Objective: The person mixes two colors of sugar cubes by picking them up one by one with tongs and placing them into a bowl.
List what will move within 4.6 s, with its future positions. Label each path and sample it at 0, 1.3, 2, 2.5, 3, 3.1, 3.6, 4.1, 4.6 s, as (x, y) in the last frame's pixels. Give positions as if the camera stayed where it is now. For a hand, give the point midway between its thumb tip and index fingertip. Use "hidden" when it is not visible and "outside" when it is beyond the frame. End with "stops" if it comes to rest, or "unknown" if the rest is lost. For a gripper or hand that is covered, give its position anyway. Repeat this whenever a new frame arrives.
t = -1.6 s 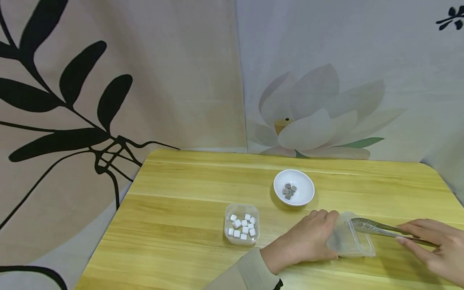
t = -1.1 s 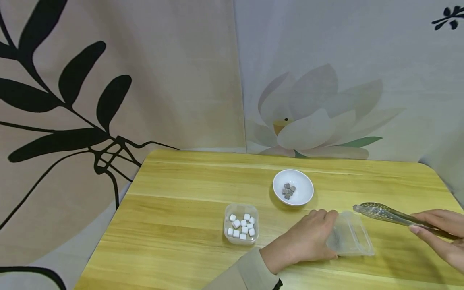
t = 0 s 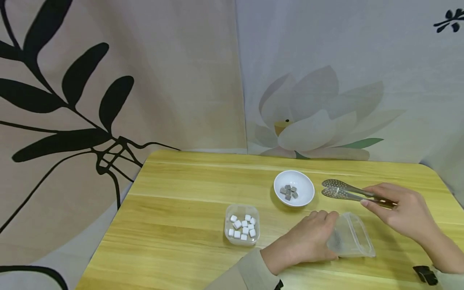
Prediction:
metal tongs: (357, 194) (389, 234) (376, 233) (372, 237) (382, 234) (387, 233) (399, 221) (350, 188) (359, 195)
brown sugar cube: hidden hidden hidden hidden hidden hidden (357, 213) (316, 184) (293, 199)
right hand: (357, 197) (388, 236) (372, 236) (370, 241) (377, 239) (382, 237) (399, 219) (352, 193) (361, 200)

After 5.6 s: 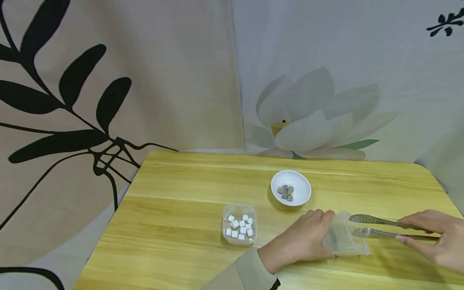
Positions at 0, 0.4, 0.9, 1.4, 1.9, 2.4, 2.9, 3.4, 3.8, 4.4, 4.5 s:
metal tongs: (392, 228) (378, 236) (373, 234) (371, 236) (378, 234) (392, 225) (388, 200) (340, 187) (352, 191) (394, 218) (397, 222)
brown sugar cube: hidden hidden hidden hidden hidden (348, 221) (346, 195) (306, 184) (295, 193) stops
right hand: (392, 229) (375, 240) (370, 238) (369, 241) (374, 237) (394, 225) (393, 201) (343, 192) (353, 195) (391, 216) (394, 221)

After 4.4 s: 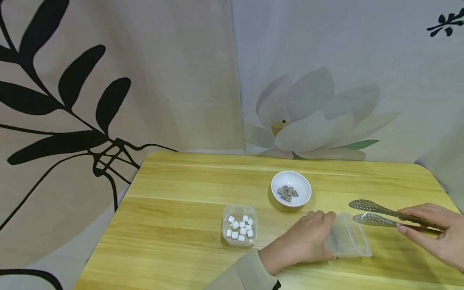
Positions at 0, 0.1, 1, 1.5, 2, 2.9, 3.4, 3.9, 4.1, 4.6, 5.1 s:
metal tongs: (394, 218) (398, 222) (379, 228) (367, 228) (364, 229) (390, 228) (398, 216) (356, 189) (337, 185) (340, 189) (376, 203)
brown sugar cube: hidden hidden hidden hidden hidden (351, 224) (356, 209) (322, 186) (306, 183) hidden hidden
right hand: (391, 217) (395, 221) (379, 231) (371, 232) (368, 233) (386, 227) (402, 216) (359, 194) (339, 189) (341, 191) (376, 204)

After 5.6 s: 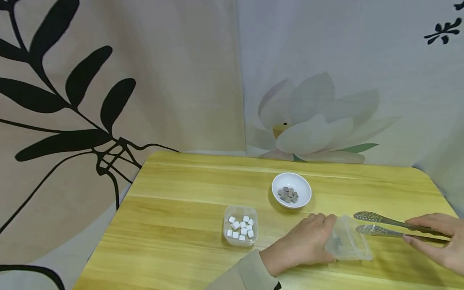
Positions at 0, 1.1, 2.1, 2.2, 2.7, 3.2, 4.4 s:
metal tongs: (399, 228) (371, 235) (382, 232) (386, 232) (396, 226) (369, 198) (388, 213)
brown sugar cube: hidden hidden hidden hidden (355, 220) (333, 190) hidden
right hand: (399, 229) (376, 237) (383, 235) (383, 233) (400, 225) (372, 199) (389, 213)

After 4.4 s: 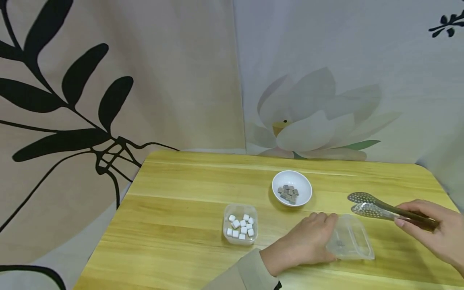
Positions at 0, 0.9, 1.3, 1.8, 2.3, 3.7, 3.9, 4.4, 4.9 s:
metal tongs: (390, 211) (379, 237) (369, 236) (377, 233) hidden (338, 184) (327, 184) (353, 191) (392, 217)
brown sugar cube: hidden hidden hidden hidden hidden (304, 181) (295, 183) hidden hidden
right hand: (391, 212) (381, 239) (374, 240) (380, 236) unknown

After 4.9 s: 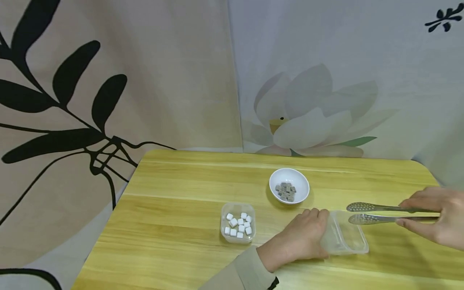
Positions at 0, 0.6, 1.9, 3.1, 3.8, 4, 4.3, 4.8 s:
metal tongs: (389, 213) (366, 236) (385, 224) (366, 200) (328, 186) stops
clear plastic tub of white sugar cubes: (238, 222) (238, 222) (238, 222) (238, 222) (238, 222) (238, 222) (238, 222) (242, 234)
brown sugar cube: hidden hidden (345, 222) (329, 193) (297, 184) hidden hidden hidden
left hand: (322, 239) (324, 237) (321, 238) (312, 236) (267, 210) (254, 209) (241, 214) (228, 220)
right hand: (389, 214) (372, 235) (388, 227) (371, 206) (332, 191) stops

